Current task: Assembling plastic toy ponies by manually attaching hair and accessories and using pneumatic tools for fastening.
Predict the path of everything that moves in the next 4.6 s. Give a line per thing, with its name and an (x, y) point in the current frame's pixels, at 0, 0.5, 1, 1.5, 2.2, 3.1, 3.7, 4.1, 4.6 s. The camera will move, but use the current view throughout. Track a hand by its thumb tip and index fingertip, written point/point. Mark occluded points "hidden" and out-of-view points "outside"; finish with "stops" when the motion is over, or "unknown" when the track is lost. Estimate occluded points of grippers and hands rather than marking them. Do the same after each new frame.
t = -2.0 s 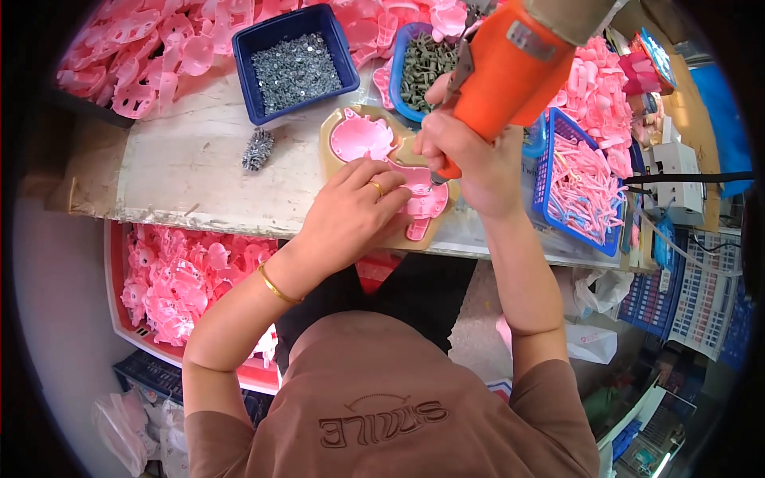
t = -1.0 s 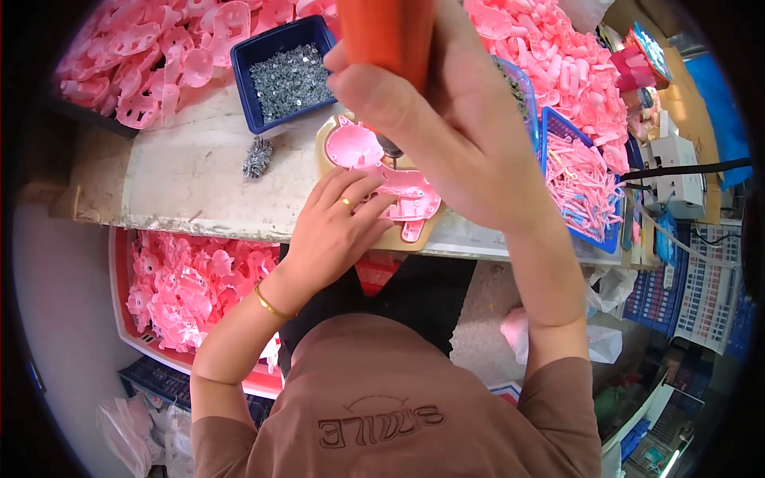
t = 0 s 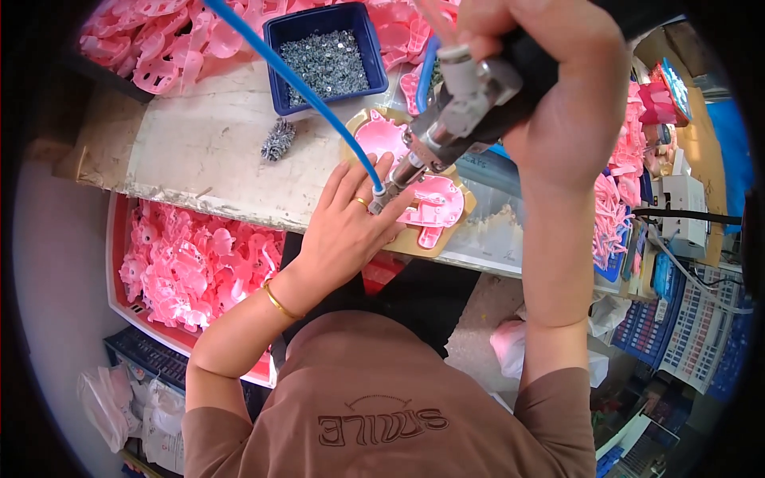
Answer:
black pneumatic screwdriver with blue hose: (502, 84) (496, 78) outside stops
pink pony body shell: (412, 182) (415, 184) (342, 234) hidden hidden hidden hidden hidden hidden
pink pony body shell: hidden hidden hidden hidden hidden hidden (178, 61) (234, 115) (387, 168)
pink pony leg piece: hidden hidden hidden (558, 99) (402, 218) (428, 235) stops
pink pony leg piece: hidden hidden hidden hidden hidden (396, 200) (384, 214) (388, 222) (388, 222)
left hand: (395, 228)/(407, 194) (391, 224)/(406, 196) (295, 276)/(301, 258) (209, 270)/(201, 224) (377, 241)/(405, 211) (386, 276)/(406, 258) (198, 80)/(188, 78) (182, 181)/(195, 156) (366, 225)/(349, 135)
right hand: outside outside (586, 25)/(587, 18) (552, 105)/(558, 96) (566, 69)/(578, 67) (401, 198)/(391, 180) (394, 211)/(390, 193) (387, 177)/(384, 131) (410, 229)/(404, 208)

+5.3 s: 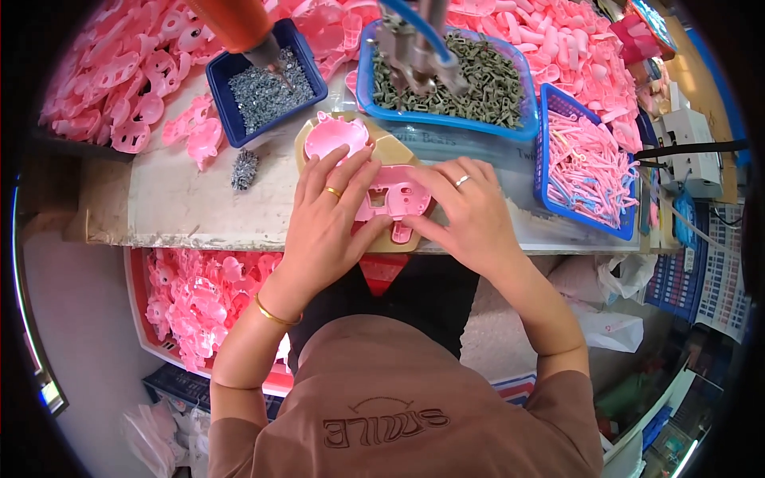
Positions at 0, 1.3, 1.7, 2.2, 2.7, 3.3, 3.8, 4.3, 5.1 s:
pink pony body shell: (371, 179) (369, 178) (368, 178) (358, 169) (358, 169) (358, 169) (358, 169) (358, 169) (350, 173)
small olive-gray plastic connector: hidden hidden (452, 120) (417, 183) (410, 185) (415, 189) (417, 200) (390, 211) (350, 194)
thin pink plastic lever: hidden hidden hidden hidden (564, 146) (460, 188) (432, 198) (402, 209) hidden
left hand: (379, 220)/(377, 162) (378, 221)/(375, 167) (393, 203)/(390, 149) (397, 179)/(402, 169) (394, 179)/(403, 168) (402, 173)/(409, 172) (408, 180)/(415, 179) (375, 196)/(385, 190) (325, 215)/(331, 197)
right hand: (410, 220)/(412, 174) (464, 78)/(452, 67) (462, 116)/(446, 105) (447, 183)/(445, 171) (550, 149)/(558, 138) (472, 192)/(462, 157) (429, 210)/(435, 185) (405, 219)/(402, 197) (368, 202)/(369, 190)

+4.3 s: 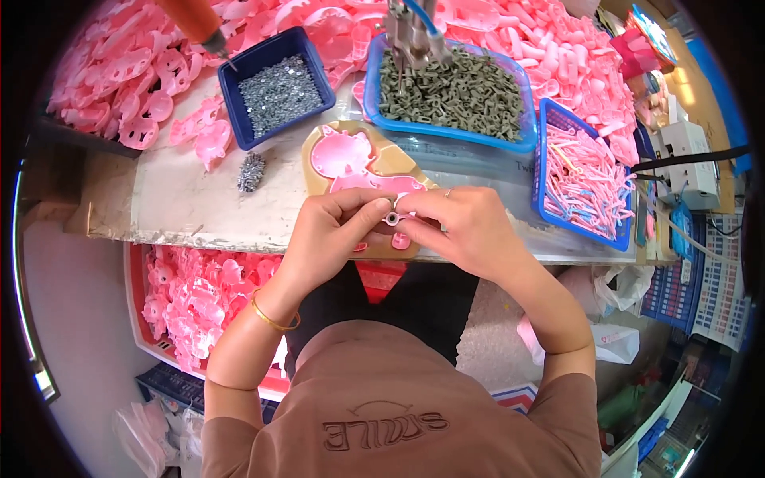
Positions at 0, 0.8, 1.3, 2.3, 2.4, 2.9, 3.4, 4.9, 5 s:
orange electric screwdriver: (194, 19) (194, 19) (194, 19) (194, 19) (194, 19) (194, 19) (222, 28) (437, 57) (443, 58)
pink pony body shell: (359, 174) (354, 180) (354, 181) (367, 183) (366, 182) (370, 186) (370, 186) (352, 166) (353, 166)
small olive-gray plastic connector: (392, 217) (354, 200) (355, 201) (359, 202) (360, 201) (354, 201) (354, 201) hidden hidden
thin pink plastic lever: (404, 215) hidden hidden (386, 202) (387, 201) (377, 202) (377, 202) hidden hidden
left hand: (378, 202)/(387, 197) (328, 220)/(334, 202) unknown
right hand: (406, 225)/(404, 204) (370, 208)/(371, 197) (368, 209)/(371, 198) (401, 205)/(410, 200) (403, 203)/(411, 198) (293, 97)/(294, 53) (163, 13)/outside (325, 158)/(316, 107) (326, 166)/(320, 113)

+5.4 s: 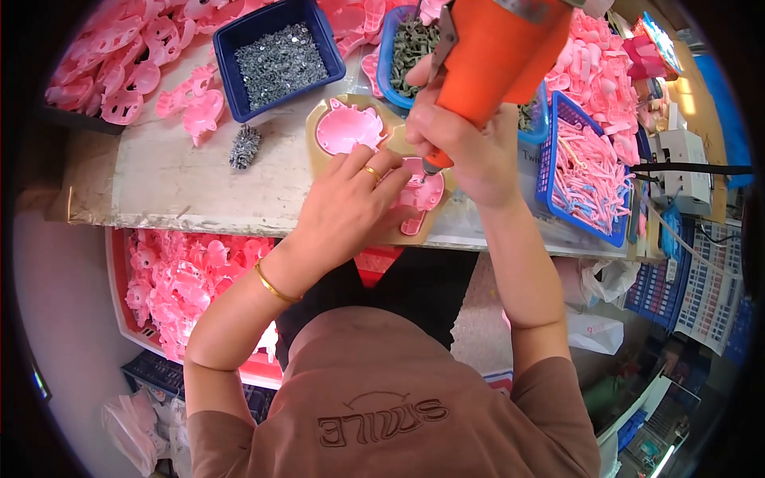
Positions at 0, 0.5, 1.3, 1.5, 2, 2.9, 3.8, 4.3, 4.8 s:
orange electric screwdriver: (493, 62) (497, 67) (503, 69) (502, 69) (506, 73) (327, 29) outside hidden hidden
black pneumatic screwdriver with blue hose: hidden hidden hidden hidden hidden hidden (503, 3) (482, 48) (447, 70)
pink pony body shell: (377, 153) (379, 155) (380, 154) (381, 153) (381, 153) (377, 170) (381, 157) (381, 164) (381, 176)
left hand: (400, 209)/(405, 173) (403, 210)/(397, 179) (403, 211)/(398, 179) (403, 211)/(396, 180) (404, 211)/(398, 180) (366, 213)/(363, 177) (389, 181)/(376, 165) (365, 211)/(352, 161) (367, 216)/(348, 167)
right hand: (413, 124)/(411, 86) (425, 105)/(413, 72) (423, 115)/(416, 79) (426, 116)/(416, 80) (426, 116)/(420, 81) outside unknown

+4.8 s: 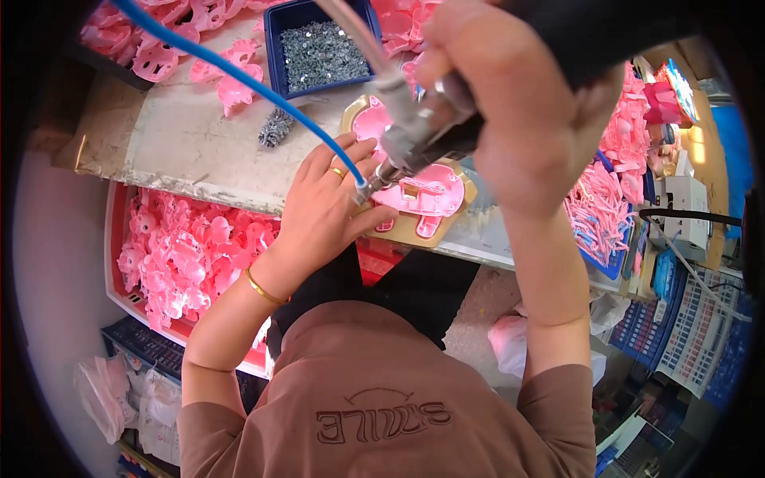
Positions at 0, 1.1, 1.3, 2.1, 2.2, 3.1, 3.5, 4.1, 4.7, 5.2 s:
black pneumatic screwdriver with blue hose: (490, 90) outside stops
pink pony body shell: (231, 74) (231, 74) (231, 74) (231, 74) (231, 74) (231, 74) (217, 113) (387, 159) (400, 163) (408, 166)
pink pony leg piece: hidden hidden hidden (446, 207) (440, 207) (431, 219) stops
pink pony leg piece: hidden hidden hidden hidden hidden (386, 203) (384, 207) (386, 213) stops
left hand: (386, 213)/(377, 162) (174, 269)/(162, 230) (284, 266)/(297, 216) (418, 246)/(443, 221) (416, 246)/(437, 218) (243, 115)/(238, 102) (199, 133)/(200, 125) (274, 105)/(350, 123) (356, 181)/(353, 135) (403, 221)/(413, 158)
right hand: (453, 9)/outside (599, 97)/(609, 89) (613, 111)/(615, 99) (566, 108)/(586, 117) (573, 106)/(594, 113) (389, 189)/(394, 166) (382, 189)/(376, 172) (436, 190)/(433, 148) (428, 223)/(426, 181) (434, 216)/(451, 166)

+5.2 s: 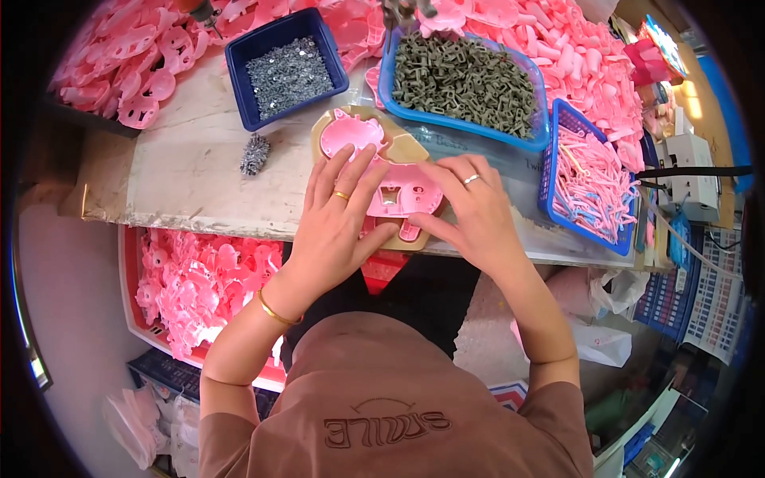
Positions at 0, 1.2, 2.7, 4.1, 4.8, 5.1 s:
pink pony body shell: (380, 173) (382, 172) (366, 173) stops
small olive-gray plastic connector: hidden (430, 84) (416, 178) (375, 192) (361, 191) (363, 192)
thin pale plastic lever: hidden hidden (541, 171) (389, 194) hidden hidden
left hand: (388, 228)/(384, 164) (394, 219)/(393, 165) (409, 161)/(411, 161) (335, 153)/(343, 146) (341, 191)/(348, 179) (344, 198)/(350, 184)
right hand: (418, 218)/(425, 165) (432, 89)/(430, 84) (539, 163)/(543, 167) (390, 203)/(391, 187) (376, 203)/(379, 192) (379, 199)/(381, 190)

